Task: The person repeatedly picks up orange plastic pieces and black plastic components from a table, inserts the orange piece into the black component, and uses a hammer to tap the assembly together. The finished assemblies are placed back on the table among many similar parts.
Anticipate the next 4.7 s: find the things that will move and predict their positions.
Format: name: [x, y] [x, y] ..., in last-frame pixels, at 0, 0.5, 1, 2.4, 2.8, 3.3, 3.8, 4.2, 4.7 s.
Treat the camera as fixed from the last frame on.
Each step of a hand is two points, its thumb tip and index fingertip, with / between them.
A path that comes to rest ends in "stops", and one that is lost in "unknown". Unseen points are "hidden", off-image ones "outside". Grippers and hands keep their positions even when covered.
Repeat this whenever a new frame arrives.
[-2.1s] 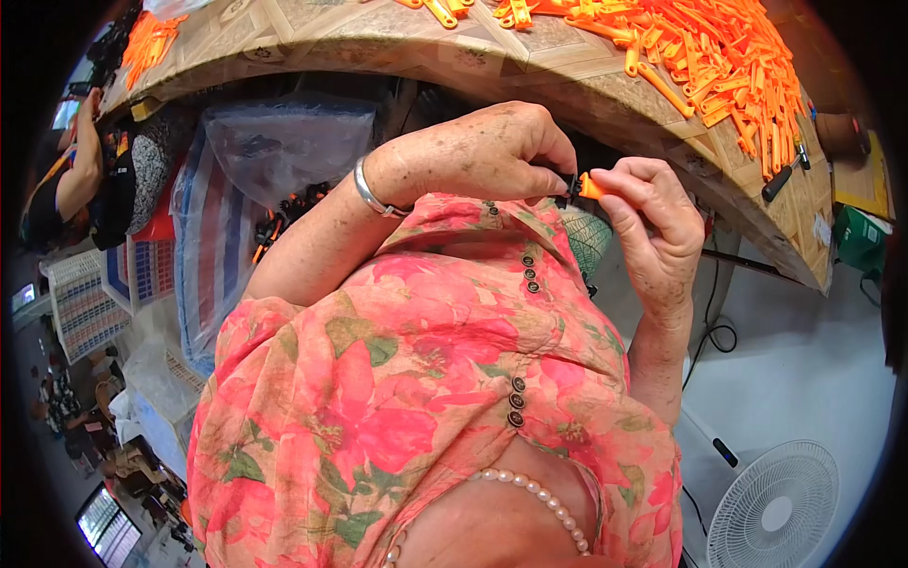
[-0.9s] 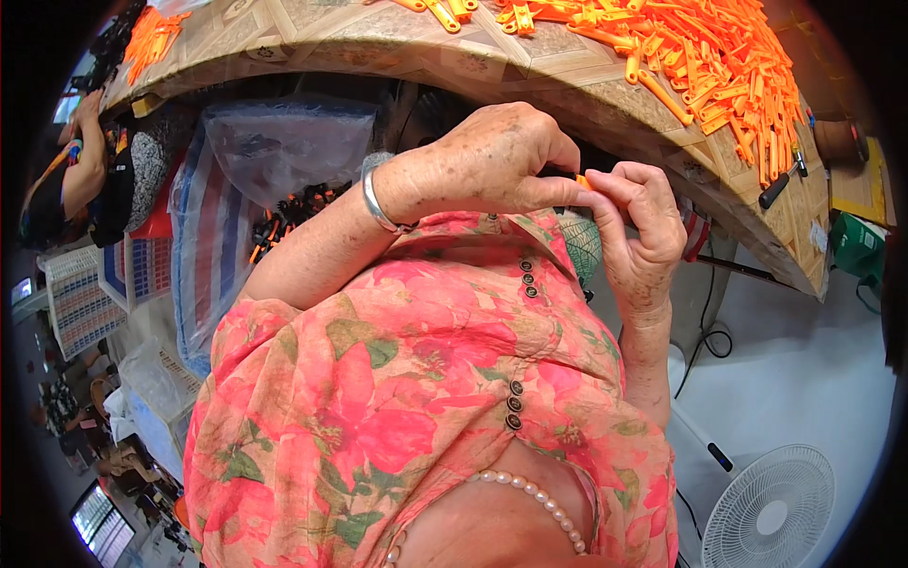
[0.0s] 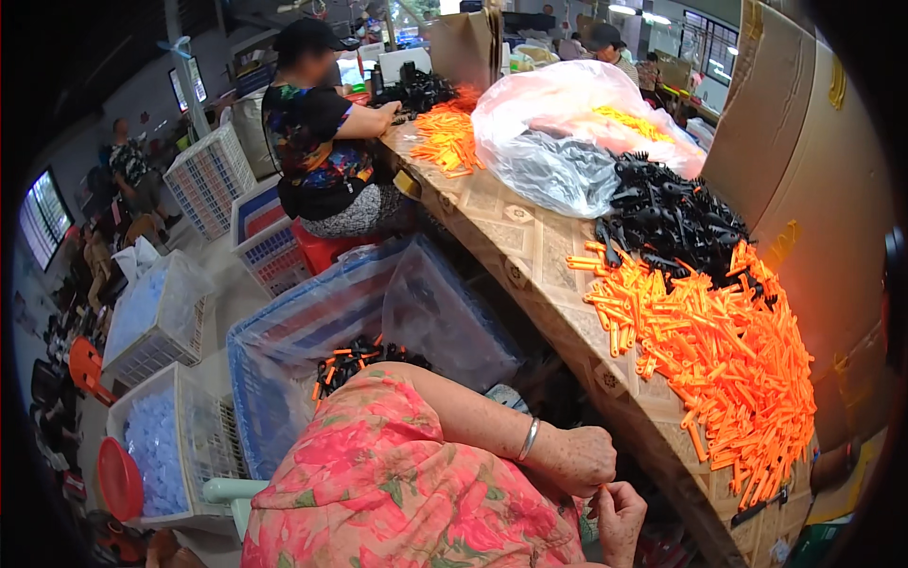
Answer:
black plastic pasta server head: hidden hidden hidden [582, 438] [585, 427] [593, 427] [594, 417] stops
orange plastic handle half: [618, 485] [617, 491] [617, 442] [623, 450] [628, 411] [650, 394] stops
left hand: [587, 487]/[584, 476] [597, 482]/[594, 471] [606, 445]/[599, 438] [602, 449]/[614, 460] [615, 418]/[627, 424] [620, 413]/[627, 410] stops
right hand: [607, 487]/[602, 489] [612, 483]/[615, 483] [617, 444]/[617, 448] [626, 451]/[625, 456] [636, 415]/[637, 409] [642, 420]/[640, 399] [652, 423]/[658, 393] [750, 506]/[767, 507] [757, 521]/[763, 512]

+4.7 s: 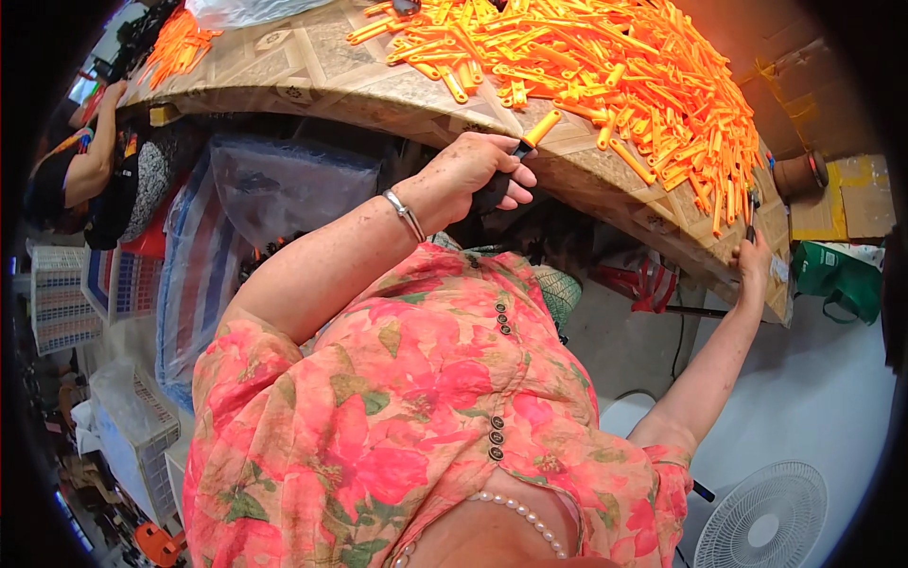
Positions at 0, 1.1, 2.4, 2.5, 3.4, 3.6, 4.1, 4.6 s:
black plastic pasta server head: [495, 186] [494, 184] [495, 184] [495, 183] [494, 182] [492, 183] [506, 182] [537, 215]
orange plastic handle half: [541, 128] [536, 129] [542, 126] [539, 130] [535, 124] [535, 127] [557, 116] [625, 153]
small black-handled hammer: [751, 223] [567, 162] [594, 159] [573, 170] [566, 162] [566, 166] [654, 176] [758, 239]
left hand: [516, 157]/[531, 156] [518, 155]/[532, 160] [518, 155]/[531, 162] [518, 152]/[531, 160] [517, 148]/[529, 158] [516, 151]/[527, 159] [529, 151]/[548, 164] [576, 179]/[596, 188]
right hand: [742, 241]/[743, 229] [588, 223]/[582, 177] [603, 226]/[608, 178] [592, 233]/[591, 186] [586, 226]/[583, 178] [587, 229]/[584, 181] [640, 229]/[659, 195] [740, 259]/[759, 246]

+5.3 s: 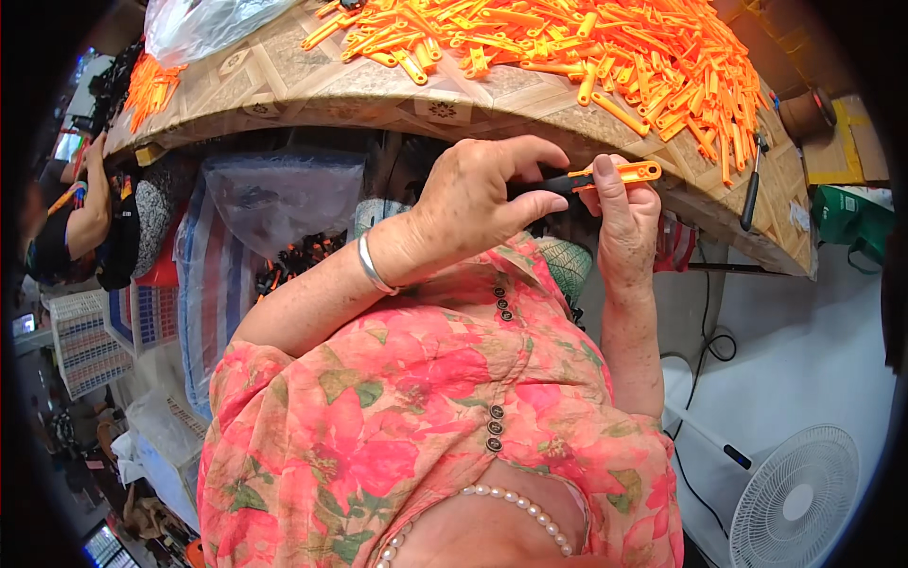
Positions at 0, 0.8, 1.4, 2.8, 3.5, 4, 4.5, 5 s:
black plastic pasta server head: [546, 186] [487, 241] [480, 174] [451, 190] [461, 190] [458, 216] [452, 228] hidden
orange plastic handle half: [624, 173] [583, 176] [508, 90] [453, 130] [480, 103] [534, 141] hidden hidden
orange plastic handle half: hidden hidden hidden hidden [531, 84] [538, 157] [535, 181] [535, 203]
left hand: [548, 197]/[560, 165] [546, 205]/[558, 201] [500, 129]/[510, 123] [455, 149]/[466, 135] [474, 143]/[484, 133] [501, 178]/[514, 177] [510, 200]/[519, 199] [513, 212]/[509, 198]
right hand: [601, 155]/[584, 176] [556, 171]/[550, 192] [634, 84]/[648, 67] [422, 72]/[438, 63] [545, 90]/[549, 78] [560, 165]/[553, 140] [557, 187]/[549, 162] [552, 213]/[546, 186]

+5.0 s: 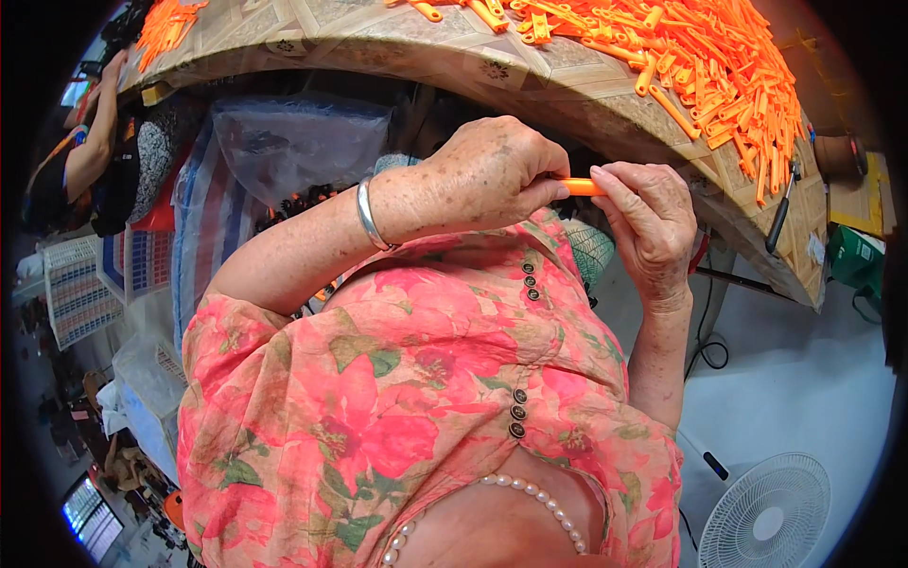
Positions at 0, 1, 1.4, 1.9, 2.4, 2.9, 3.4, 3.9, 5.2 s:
black plastic pasta server head: hidden hidden hidden [514, 167] [518, 137] [520, 132] stops
orange plastic handle half: hidden hidden hidden [583, 104] [571, 74] [568, 71] [566, 67] [569, 62] [571, 60]
orange plastic handle half: [583, 186] [582, 204] [581, 204] [583, 101] [571, 71] [568, 68] [566, 65] [569, 61] [571, 57]
small black-handled hammer: [783, 207] [783, 207] [783, 207] [783, 207] [802, 188] [612, 119] [611, 101] [634, 107] [648, 119]
left hand: [558, 191]/[554, 176] [548, 205]/[552, 191] [566, 198]/[570, 187] [552, 143]/[565, 138] [540, 105]/[555, 113] [547, 93]/[559, 107] [547, 89]/[557, 105] stops
right hand: [597, 199]/[599, 171] [577, 203]/[574, 198] [585, 212]/[584, 198] [773, 179]/[785, 164] [780, 201]/[798, 185] [618, 174]/[629, 121] [618, 160]/[627, 106] [617, 168]/[634, 113] [633, 168]/[655, 120]

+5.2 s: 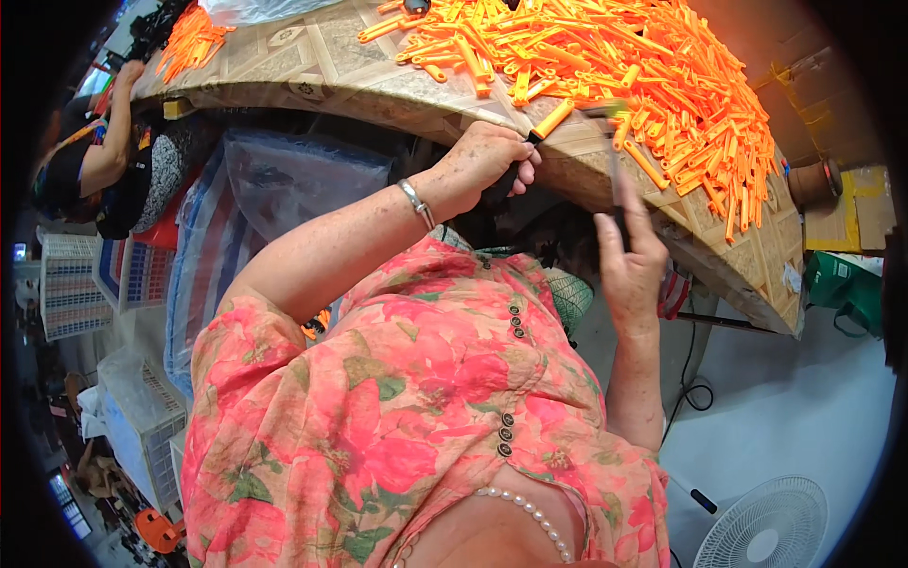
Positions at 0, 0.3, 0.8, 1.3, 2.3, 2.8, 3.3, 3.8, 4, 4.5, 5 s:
black plastic pasta server head: [504, 180] [532, 144] hidden hidden hidden hidden hidden hidden hidden hidden hidden
orange plastic handle half: [553, 119] [579, 125] [342, 120] hidden hidden hidden hidden hidden hidden hidden hidden
orange plastic handle half: [553, 116] [579, 123] [342, 117] hidden hidden hidden hidden hidden hidden hidden hidden
small black-handled hammer: [617, 170] [762, 230] [755, 248] [754, 234] hidden hidden hidden [755, 234] stops
orange plastic handle half: hidden hidden hidden hidden hidden outside [515, 47] [597, 175] [586, 104] hidden hidden
left hand: [530, 143]/[537, 160] [526, 148]/[533, 134] [335, 165]/[334, 141] [267, 205]/[249, 196] [426, 30]/[424, 25] outside [591, 108]/[587, 123] [596, 167]/[607, 199] [580, 109]/[588, 136] outside outside
right hand: [605, 215]/[625, 170] [740, 249]/[761, 237] [734, 247]/[757, 238] [734, 232]/[752, 226] [735, 225]/[752, 229] [738, 231]/[753, 228] [672, 190]/[673, 160] [618, 178]/[610, 160] [633, 162]/[632, 150] [674, 112]/[682, 92] [678, 128]/[681, 116]

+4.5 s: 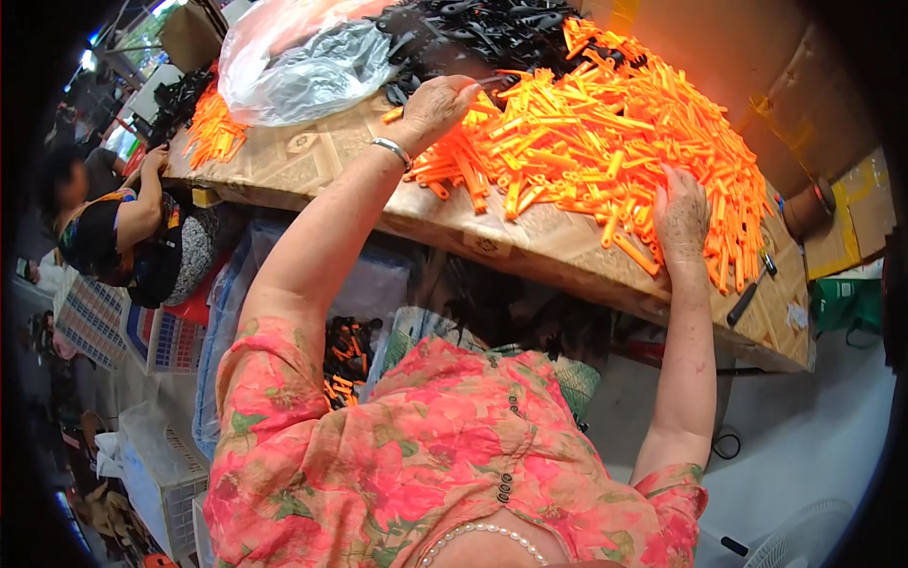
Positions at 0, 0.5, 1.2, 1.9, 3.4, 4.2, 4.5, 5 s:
black plastic pasta server head: hidden hidden [474, 69] [626, 244] [583, 274] [574, 311] [586, 311] [583, 316]
orange plastic handle half: hidden [664, 204] [650, 243] [638, 287] [639, 288] [600, 313] [609, 314] [609, 321]
left hand: [477, 89]/[472, 84] [444, 75]/[437, 59] [451, 72]/[467, 80] [581, 247]/[590, 248] [610, 305]/[623, 274] [592, 335]/[594, 326] [576, 323]/[587, 309] [573, 324]/[576, 323]
right hand: [660, 188]/[667, 165] [663, 208]/[665, 196] [666, 242]/[661, 237] [653, 273]/[656, 241] [650, 298]/[656, 284] [610, 321]/[608, 297] [615, 323]/[616, 302] [614, 328]/[615, 309]

